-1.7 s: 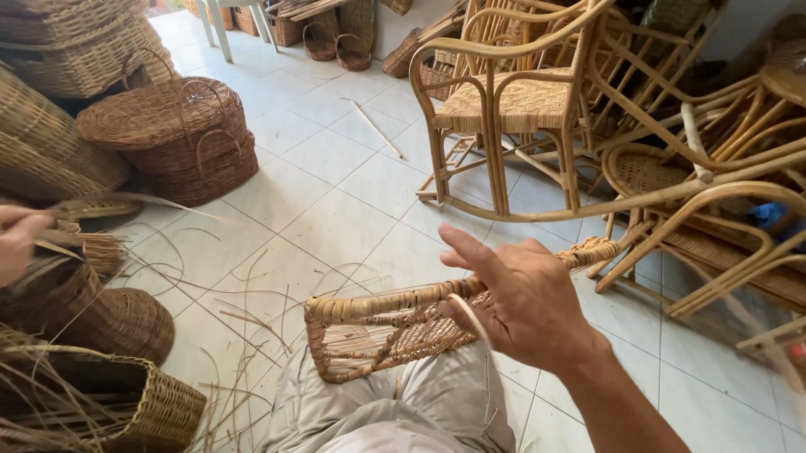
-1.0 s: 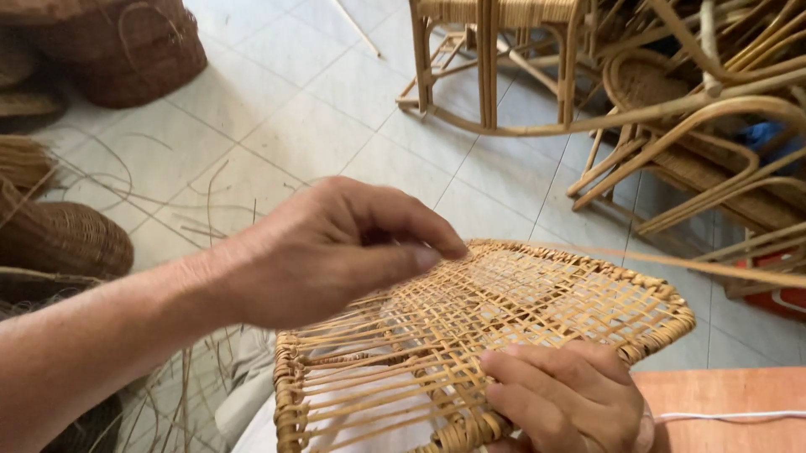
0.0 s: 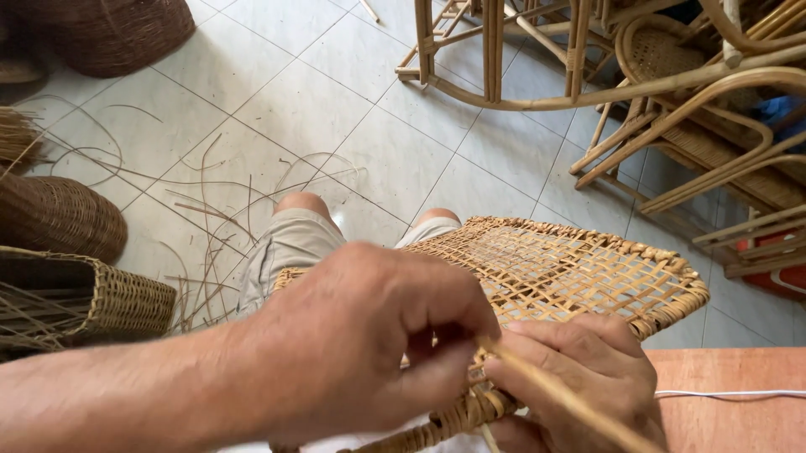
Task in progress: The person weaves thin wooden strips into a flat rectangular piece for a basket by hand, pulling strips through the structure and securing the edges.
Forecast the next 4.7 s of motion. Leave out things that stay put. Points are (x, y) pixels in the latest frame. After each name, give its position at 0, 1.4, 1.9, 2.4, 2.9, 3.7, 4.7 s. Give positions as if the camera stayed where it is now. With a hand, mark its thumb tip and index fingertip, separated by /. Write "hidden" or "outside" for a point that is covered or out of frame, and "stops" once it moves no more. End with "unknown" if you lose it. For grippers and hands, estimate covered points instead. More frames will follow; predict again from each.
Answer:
rectangular woven rattan panel: (504, 283) (424, 267) (488, 304) (482, 287) (448, 288) (501, 242) (468, 254)
long thin rattan strip: (554, 393) (613, 51) (676, 192) (485, 395) (510, 352) (543, 295) outside
left hand: (454, 346)/(477, 351) (467, 183)/(460, 187) (470, 281)/(466, 278) (445, 358)/(458, 363) (467, 421)/(438, 421) (490, 324)/(479, 331) (445, 167)/(435, 115)
right hand: (493, 427)/(486, 359) (470, 240)/(481, 204) (489, 341)/(486, 284) (506, 436)/(500, 381) (505, 391)/(498, 397) (501, 364)/(515, 299) (493, 224)/(455, 137)

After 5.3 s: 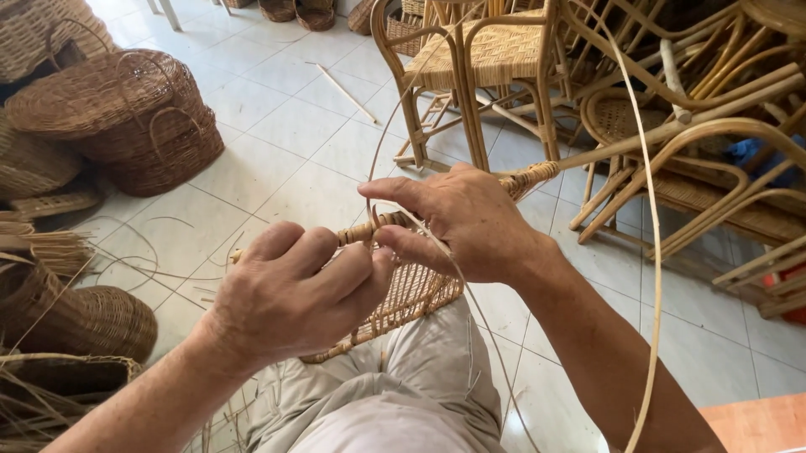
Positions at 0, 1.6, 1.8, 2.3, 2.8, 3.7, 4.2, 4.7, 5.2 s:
rectangular woven rattan panel: (401, 283) (378, 274) (386, 281) (386, 275) (389, 283) (384, 300) (394, 301) (393, 299) (394, 281)
long thin rattan strip: (645, 164) (349, 136) (346, 128) (364, 145) (362, 209) (364, 301) (368, 317) (371, 306) (367, 259)
left hand: (385, 247)/(369, 269) (309, 402)/(329, 385) (312, 309)/(366, 281) (325, 401)/(337, 407) outside/(215, 411) (382, 272)/(390, 273) (396, 245)/(393, 240) (378, 245)/(385, 242) (373, 366)/(370, 327)
right hand: (381, 238)/(365, 192) (359, 201)/(379, 189) (359, 205)/(381, 189) (360, 208)/(381, 188) (372, 215)/(385, 205) (396, 268)/(411, 244) (405, 268)/(418, 251) (398, 265)/(415, 247) (383, 243)/(401, 231)

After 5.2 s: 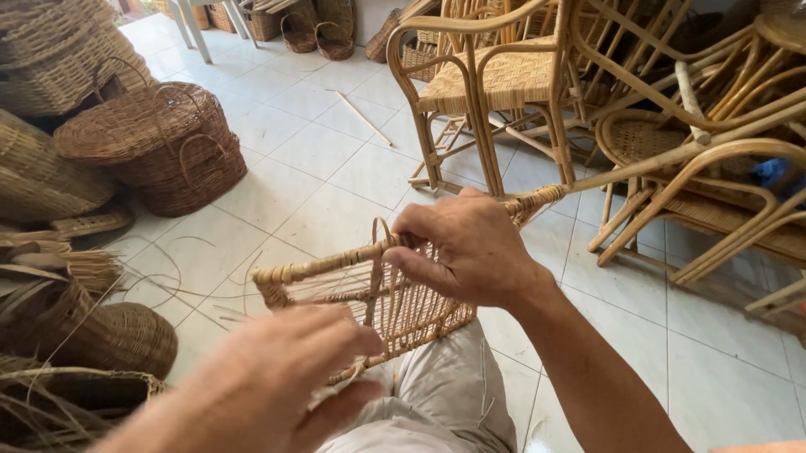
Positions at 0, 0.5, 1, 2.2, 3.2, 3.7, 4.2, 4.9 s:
rectangular woven rattan panel: (401, 292) (392, 294) (393, 291) (389, 308) (385, 314) (405, 305) (411, 303) (447, 308)
long thin rattan strip: (375, 271) (370, 291) (371, 274) (382, 296) (414, 352) (322, 346) (181, 336) hidden
left hand: (378, 372)/(377, 335) (415, 419)/(415, 397) (392, 370)/(374, 334) (411, 362)/(402, 318) (416, 395)/(388, 417) unknown
right hand: (390, 255)/(408, 244) (384, 240)/(403, 228) (384, 239)/(402, 227) (396, 277)/(387, 262) (407, 305)/(393, 278) (426, 351)/(414, 329) (428, 354)/(409, 329) (611, 321)/(633, 277)

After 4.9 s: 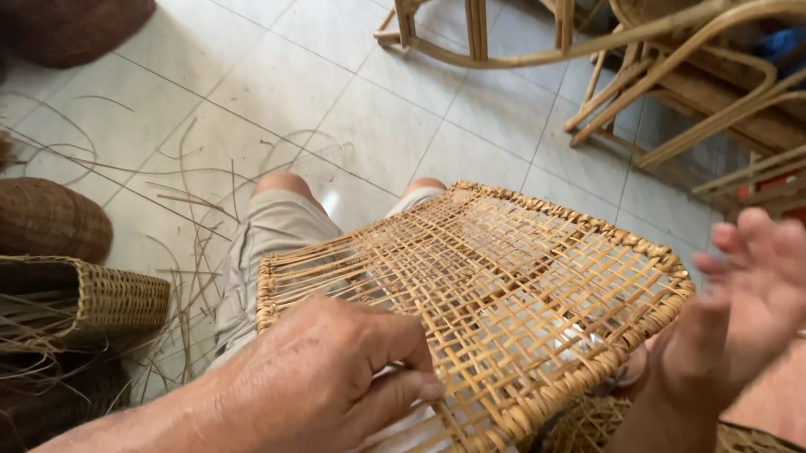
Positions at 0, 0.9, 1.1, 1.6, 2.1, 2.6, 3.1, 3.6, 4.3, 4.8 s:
rectangular woven rattan panel: (460, 296) (404, 229) (372, 216) (345, 214) (332, 208) (335, 209) (347, 210) (351, 212) stops
long thin rattan strip: hidden hidden hidden hidden hidden hidden (314, 295) (344, 281) (333, 312) (319, 296)
left hand: (439, 380)/(414, 382) (391, 345)/(363, 349) (353, 304)/(342, 311) (345, 282)/(336, 277) (346, 277)/(337, 276) (322, 269)/(317, 268) (283, 278)/(267, 307) (337, 286)/(344, 270) (323, 305)/(302, 321) (268, 289)/(261, 315)
right hand: (685, 313)/(725, 248) (567, 262)/(557, 188) (510, 235)/(501, 171) (472, 252)/(467, 200) (414, 241)/(402, 214) (341, 298)/(336, 284) (343, 291)/(340, 301) (352, 298)/(361, 306) (350, 302)/(353, 307) (352, 291)/(360, 301)

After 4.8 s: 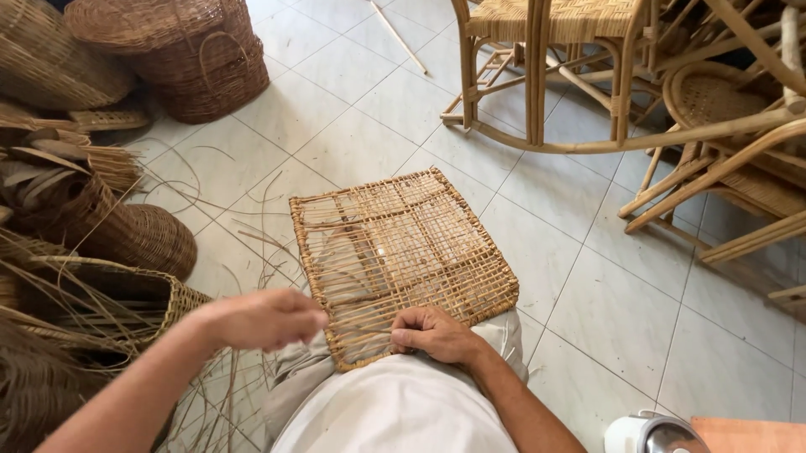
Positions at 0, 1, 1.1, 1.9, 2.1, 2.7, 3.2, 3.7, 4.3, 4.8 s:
long thin rattan strip: (359, 332) (387, 303) (406, 310) (434, 315) (447, 304) (417, 396) (390, 281) (420, 333) (629, 275) (687, 348)
left hand: (316, 318)/(305, 341) (359, 286)/(360, 286) (384, 309)/(380, 310) (119, 262)/(111, 270) (192, 281)/(194, 285) (406, 300)/(397, 301) (340, 307)/(336, 304) (409, 318)/(406, 310) (190, 332)/(195, 316) (276, 355)/(279, 346)
right hand: (389, 334)/(395, 345) (400, 316)/(404, 330) (404, 310)/(405, 324) (403, 313)/(408, 319) (408, 303)/(414, 309) (410, 304)/(412, 305) (413, 308)/(411, 302) (417, 307)/(410, 300) (422, 306)/(426, 309) (423, 308)/(425, 308)

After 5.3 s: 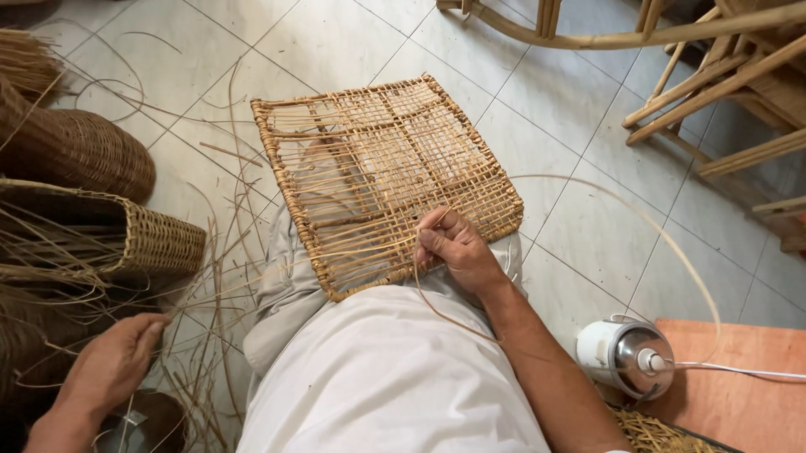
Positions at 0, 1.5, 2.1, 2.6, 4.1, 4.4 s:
long thin rattan strip: (667, 239) (286, 246) (538, 293) (450, 360) (559, 346) (431, 258)
left hand: (158, 324)/(166, 320) outside (252, 204)/(251, 172) (377, 245)/(357, 201) (374, 299)/(378, 299) (370, 298)/(372, 296)
right hand: (420, 235)/(422, 234) (417, 241)/(416, 236) (412, 239)/(407, 233) (407, 237)/(402, 234) (407, 240)/(402, 237) (404, 245)/(400, 241)

